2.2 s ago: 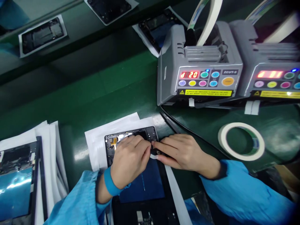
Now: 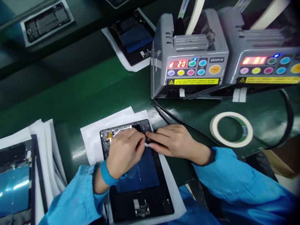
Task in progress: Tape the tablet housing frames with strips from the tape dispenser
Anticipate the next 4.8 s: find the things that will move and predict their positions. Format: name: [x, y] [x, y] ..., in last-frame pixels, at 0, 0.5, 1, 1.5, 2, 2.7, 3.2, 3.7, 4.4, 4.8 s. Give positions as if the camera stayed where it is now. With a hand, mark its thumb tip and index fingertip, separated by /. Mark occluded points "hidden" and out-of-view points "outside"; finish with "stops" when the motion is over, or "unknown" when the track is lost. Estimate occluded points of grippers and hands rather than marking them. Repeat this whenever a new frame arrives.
short white tape strip: [147, 144] [148, 149] [147, 145] [148, 142] [146, 136] [148, 132] [148, 132] [147, 133] [145, 132] [148, 139]
right hand: [150, 144]/[147, 135] [150, 152]/[148, 135] [151, 146]/[148, 135] [151, 147]/[148, 138] [151, 140]/[149, 135] [152, 134]/[150, 131] [151, 134]/[150, 133] [150, 135]/[148, 133] [151, 145]/[146, 137] [245, 110]/[254, 94]

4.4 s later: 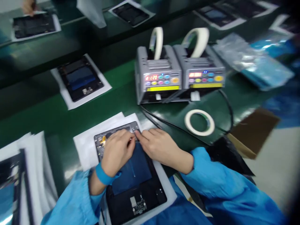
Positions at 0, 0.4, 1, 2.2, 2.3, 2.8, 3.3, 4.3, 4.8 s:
black tablet housing frame: [80, 79] [80, 79] [80, 79] [80, 79] [80, 79] [80, 79] [80, 79] [110, 134] [134, 176]
white foam sheet: [80, 82] [80, 82] [80, 82] [80, 82] [80, 82] [80, 82] [80, 82] [110, 142] [134, 190]
short white tape strip: [136, 134] [139, 140] [139, 140] [139, 140] [139, 140] [139, 140] [139, 140] [139, 140] hidden
short white tape strip: [197, 96] [197, 96] [178, 124] [104, 140] [104, 141] [104, 142] hidden hidden hidden
left hand: [133, 139]/[133, 142] [134, 136]/[134, 140] [134, 143]/[133, 146] [102, 167]/[104, 155] [102, 167]/[103, 155] [102, 167]/[103, 156] [102, 175]/[104, 166] unknown
right hand: [142, 144]/[137, 138] [200, 108]/[202, 97] [174, 131]/[169, 129] [108, 140]/[106, 138] [108, 140]/[106, 138] [107, 143]/[107, 141] [98, 151]/[97, 146] unknown

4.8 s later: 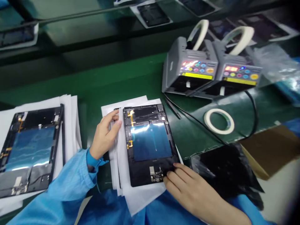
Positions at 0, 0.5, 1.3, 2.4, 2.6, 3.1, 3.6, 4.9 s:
black tablet housing frame: [150, 144] [152, 138] [143, 135] [145, 137] stops
white foam sheet: [148, 155] [153, 148] [145, 144] stops
short white tape strip: [188, 84] [188, 84] [188, 84] [188, 84] [188, 84] [177, 93] [162, 100] [160, 115]
left hand: [120, 120]/[120, 111] [122, 121]/[118, 110] [120, 123]/[123, 117] [125, 119]/[120, 105] [125, 121]/[120, 106] [124, 119]/[121, 105] [159, 113]/[159, 108] [159, 111]/[161, 110]
right hand: [176, 183]/[167, 180] [169, 130]/[168, 113] [166, 130]/[165, 109] [196, 92]/[199, 78] [188, 91]/[189, 81] [178, 98]/[175, 94] [168, 100]/[163, 102] [164, 112]/[159, 107]

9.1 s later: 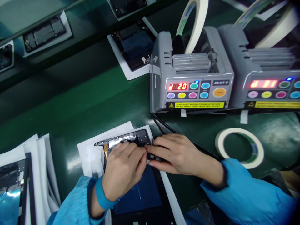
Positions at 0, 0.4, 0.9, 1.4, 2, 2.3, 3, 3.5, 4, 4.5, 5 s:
short white tape strip: [148, 161] [148, 161] [149, 164] [147, 161] [147, 162] [146, 163] [147, 162] [145, 144] stops
left hand: [144, 154]/[145, 156] [144, 154]/[145, 154] [144, 153]/[144, 155] [143, 153]/[145, 154] [142, 150]/[144, 151] [141, 150]/[142, 151] [141, 150]/[142, 152] [141, 151]/[141, 154] [141, 150]/[142, 154] [141, 151]/[141, 154] [141, 148]/[141, 152]
right hand: [150, 163]/[147, 151] [150, 162]/[147, 149] [150, 166]/[147, 148] [150, 163]/[147, 144] [150, 164]/[147, 147] [149, 166]/[146, 149] [150, 162]/[146, 146] [149, 147]/[148, 142] [148, 147]/[148, 143] [147, 148]/[147, 146] [166, 160]/[161, 146]

